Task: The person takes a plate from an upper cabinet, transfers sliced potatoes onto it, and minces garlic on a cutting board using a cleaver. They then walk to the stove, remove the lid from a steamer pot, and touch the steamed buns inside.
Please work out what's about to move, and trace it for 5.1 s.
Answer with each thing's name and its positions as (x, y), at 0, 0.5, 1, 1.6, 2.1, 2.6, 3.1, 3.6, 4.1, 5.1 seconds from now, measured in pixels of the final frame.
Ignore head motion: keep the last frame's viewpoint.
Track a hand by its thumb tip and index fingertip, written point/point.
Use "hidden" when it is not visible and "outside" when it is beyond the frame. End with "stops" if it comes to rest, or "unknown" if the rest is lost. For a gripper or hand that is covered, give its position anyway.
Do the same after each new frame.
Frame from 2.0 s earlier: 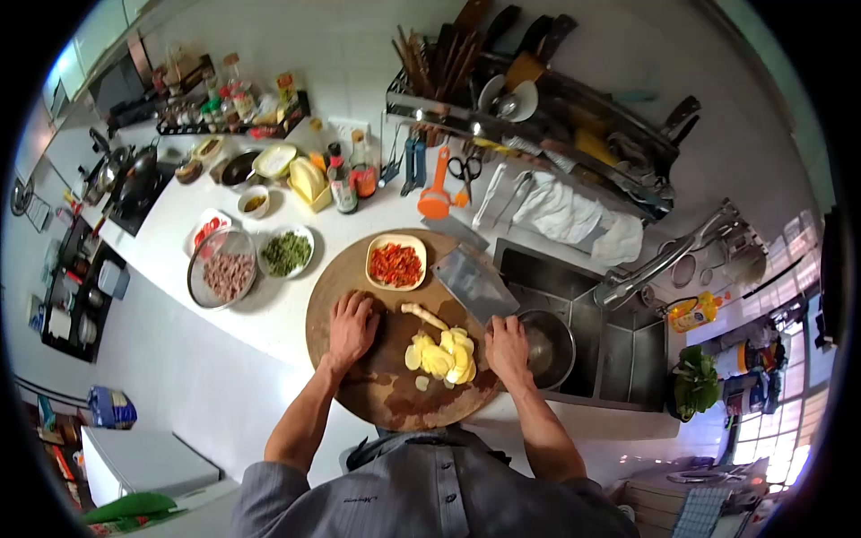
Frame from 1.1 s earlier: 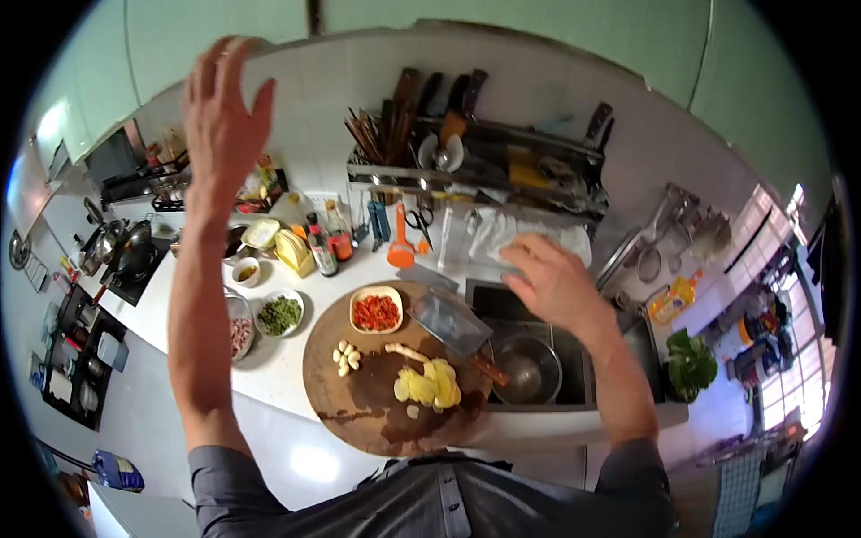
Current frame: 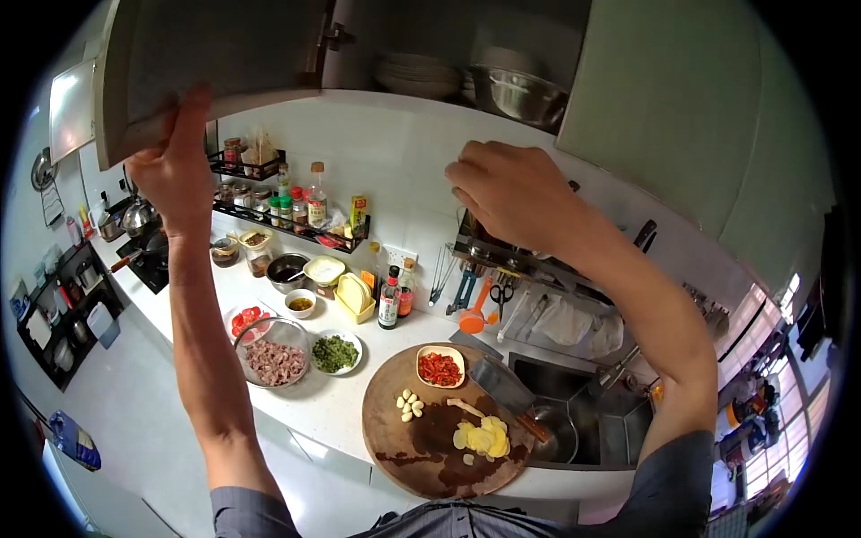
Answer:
white plate: (417, 61) (417, 61) (397, 60) (398, 43) (394, 40) (498, 356) (425, 452) (409, 437) stops
cleaver with wooden handle: (502, 386) (502, 386) (502, 386) (502, 386) (502, 386) (502, 386) (502, 386) (502, 386) (503, 386) (519, 447)
left hand: (202, 88)/(191, 87) (139, 114)/(142, 110) (156, 115)/(149, 112) (157, 117)/(150, 114) (154, 106)/(152, 108) (326, 150)/(292, 112) (498, 146)/(488, 123) (489, 161)/(495, 127) (457, 419)/(452, 396) (512, 440)/(493, 418)
right hand: (466, 192)/(468, 186) (365, 133)/(368, 129) (413, 50)/(414, 49) (401, 47)/(412, 40) (397, 79)/(397, 67) (493, 367)/(509, 369) (425, 484)/(430, 481) (403, 473)/(406, 471) (529, 426)/(532, 412) (543, 475)/(542, 479)

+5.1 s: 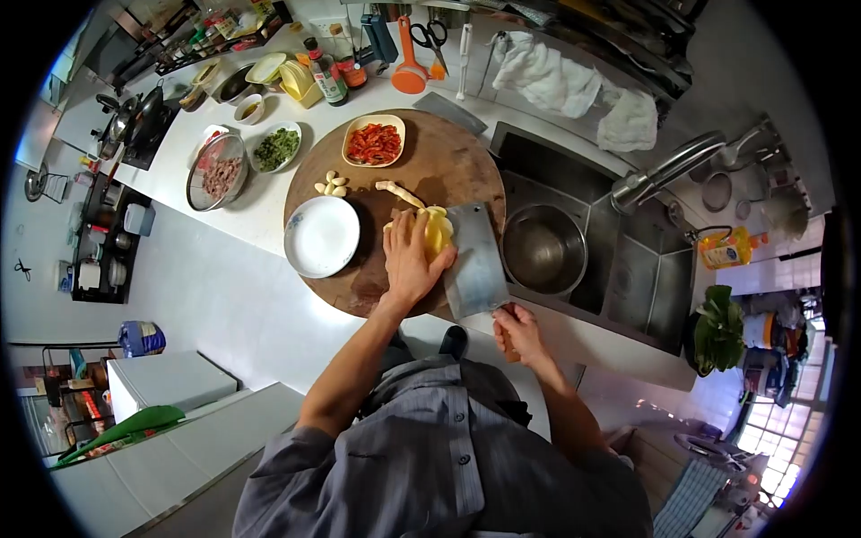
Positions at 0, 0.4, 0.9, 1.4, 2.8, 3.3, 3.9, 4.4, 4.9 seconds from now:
cleaver with wooden handle: (475, 261) (469, 272) (395, 254) (362, 256) (435, 267) (439, 273) (419, 275) (372, 250) (401, 227)
pile of yellow potato slices: (432, 231) (450, 230) (370, 212) (328, 220) (321, 236) stops
left hand: (451, 250)/(422, 213) (470, 255)/(453, 222) (386, 235)/(362, 205) (332, 227)/(313, 213) (387, 254)/(387, 225) (368, 273)/(371, 252) (406, 254)/(391, 228) (320, 219)/(317, 216) (286, 246)/(283, 242)
right hand: (496, 312)/(495, 317) (483, 323)/(486, 334) (418, 306)/(424, 312) (395, 310)/(401, 315) (459, 322)/(462, 327) (471, 328)/(475, 335) (442, 333)/(444, 339) (408, 310)/(410, 313) (426, 295)/(430, 300)

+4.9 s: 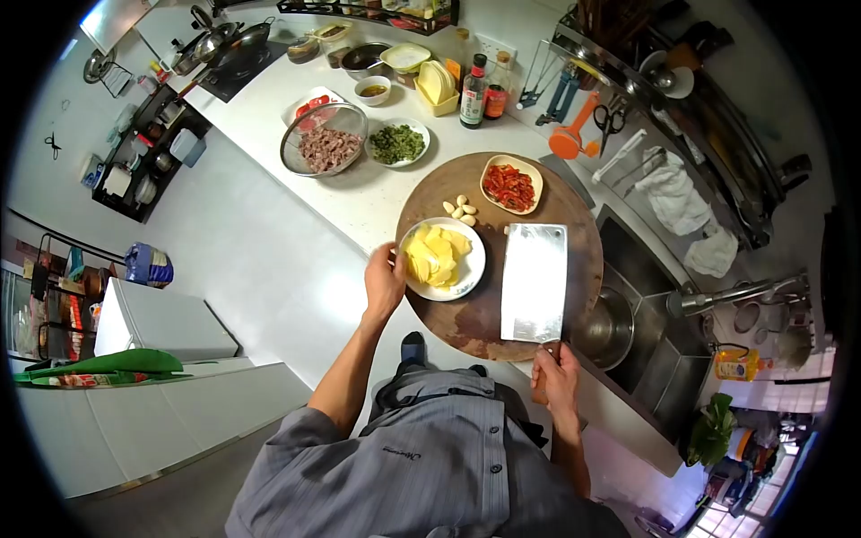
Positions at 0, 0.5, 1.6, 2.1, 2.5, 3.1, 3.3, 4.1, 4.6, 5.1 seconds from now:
white plate: (443, 258) (406, 239) (360, 201) stops
cleaver with wooden handle: (534, 282) (533, 265) (587, 279) (592, 284) (601, 292) (542, 283) (515, 285) (497, 297) (499, 297) (500, 291)
pile of yellow potato slices: (435, 256) (398, 238) (356, 201) stops
bunch of peeled garlic cloves: (460, 210) (460, 210) (460, 210) (460, 210) (460, 214) (483, 282) (486, 279) hidden hidden (495, 278)
left hand: (402, 254)/(396, 247) (361, 245)/(369, 252) (360, 227)/(359, 220) (534, 271)/(540, 257) (480, 222)/(474, 200) (487, 288)/(482, 264) (488, 294)/(487, 274) (483, 298)/(495, 284) stops
right hand: (539, 350)/(539, 355) (533, 335)/(534, 338) (558, 341)/(560, 340) (576, 353)/(579, 344) (588, 359)/(590, 355) (553, 354)/(569, 337) (532, 357)/(544, 338) (530, 366)/(534, 343) (532, 362)/(536, 348) (533, 362)/(536, 354)

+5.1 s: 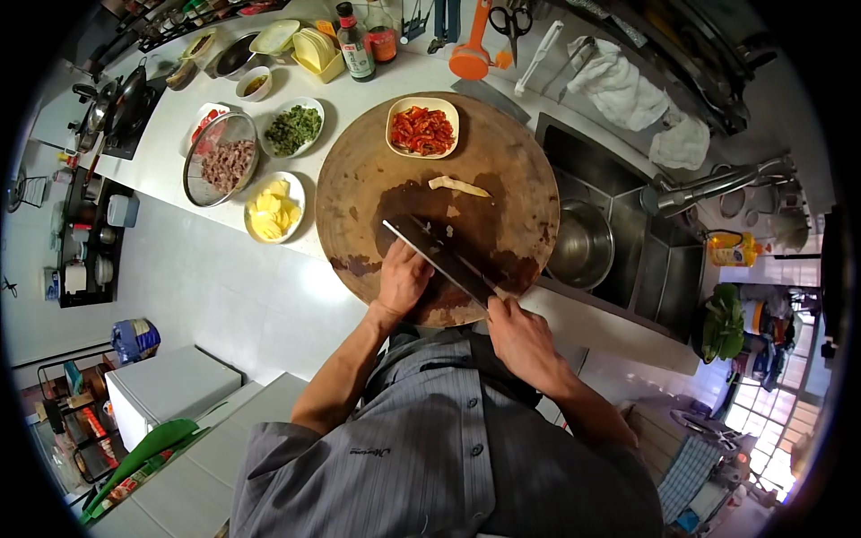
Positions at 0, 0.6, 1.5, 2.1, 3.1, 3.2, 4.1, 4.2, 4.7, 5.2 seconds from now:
left hand: (430, 265)/(434, 249) (429, 267)/(433, 249) (430, 263)/(431, 251) (428, 261)/(431, 247) (428, 262)/(429, 251) (427, 260)/(429, 251) (415, 269)/(411, 255) (410, 265)/(404, 250) (416, 264)/(414, 254) (414, 262)/(413, 255)
right hand: (499, 325)/(500, 315) (494, 319)/(497, 314) (488, 319)/(495, 309) (487, 311)/(496, 304) (486, 314)/(498, 307) (491, 319)/(504, 313) (484, 311)/(496, 304) (484, 313)/(497, 306) (481, 319)/(494, 313) (484, 328)/(496, 320)

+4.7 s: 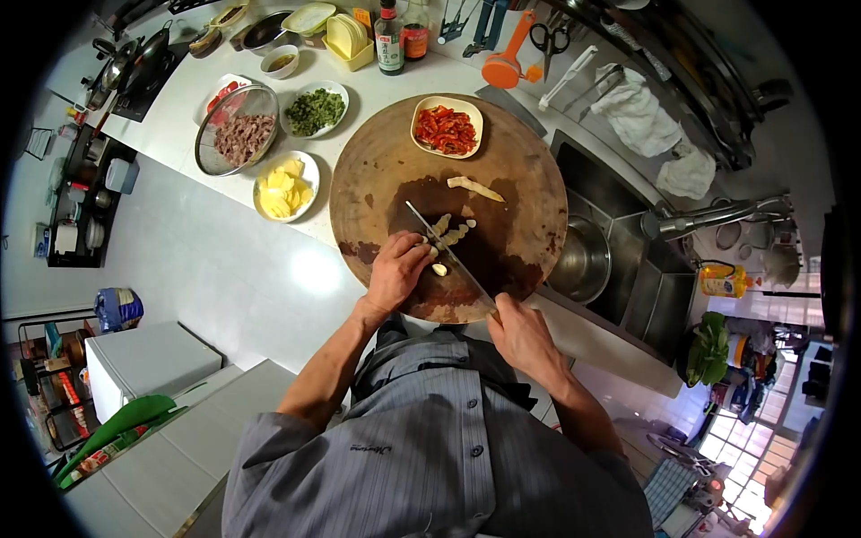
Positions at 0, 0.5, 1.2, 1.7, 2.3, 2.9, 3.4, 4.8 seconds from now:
left hand: (428, 258)/(428, 247) (427, 256)/(427, 248) (424, 255)/(426, 248) (423, 255)/(426, 248) (418, 255)/(424, 248) (425, 248)/(429, 241) (425, 249)/(430, 243) (438, 273)/(426, 251)

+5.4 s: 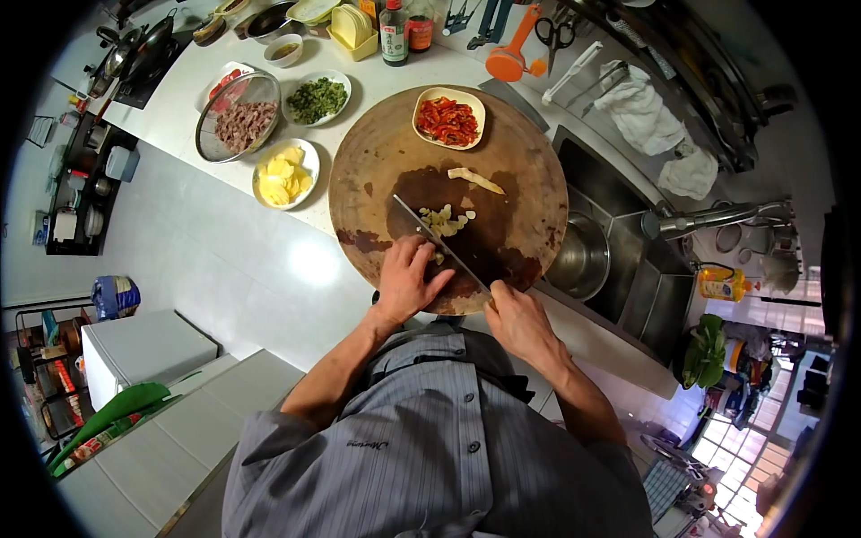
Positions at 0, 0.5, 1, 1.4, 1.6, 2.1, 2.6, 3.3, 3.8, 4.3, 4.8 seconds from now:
left hand: (442, 267)/(435, 247) (436, 260)/(438, 252) (433, 263)/(440, 254) (430, 266)/(440, 254) (431, 265)/(439, 254) (431, 264)/(439, 256) (433, 265)/(436, 255) (424, 269)/(430, 260) (426, 274)/(432, 262) (427, 267)/(434, 257) (428, 265)/(434, 257)

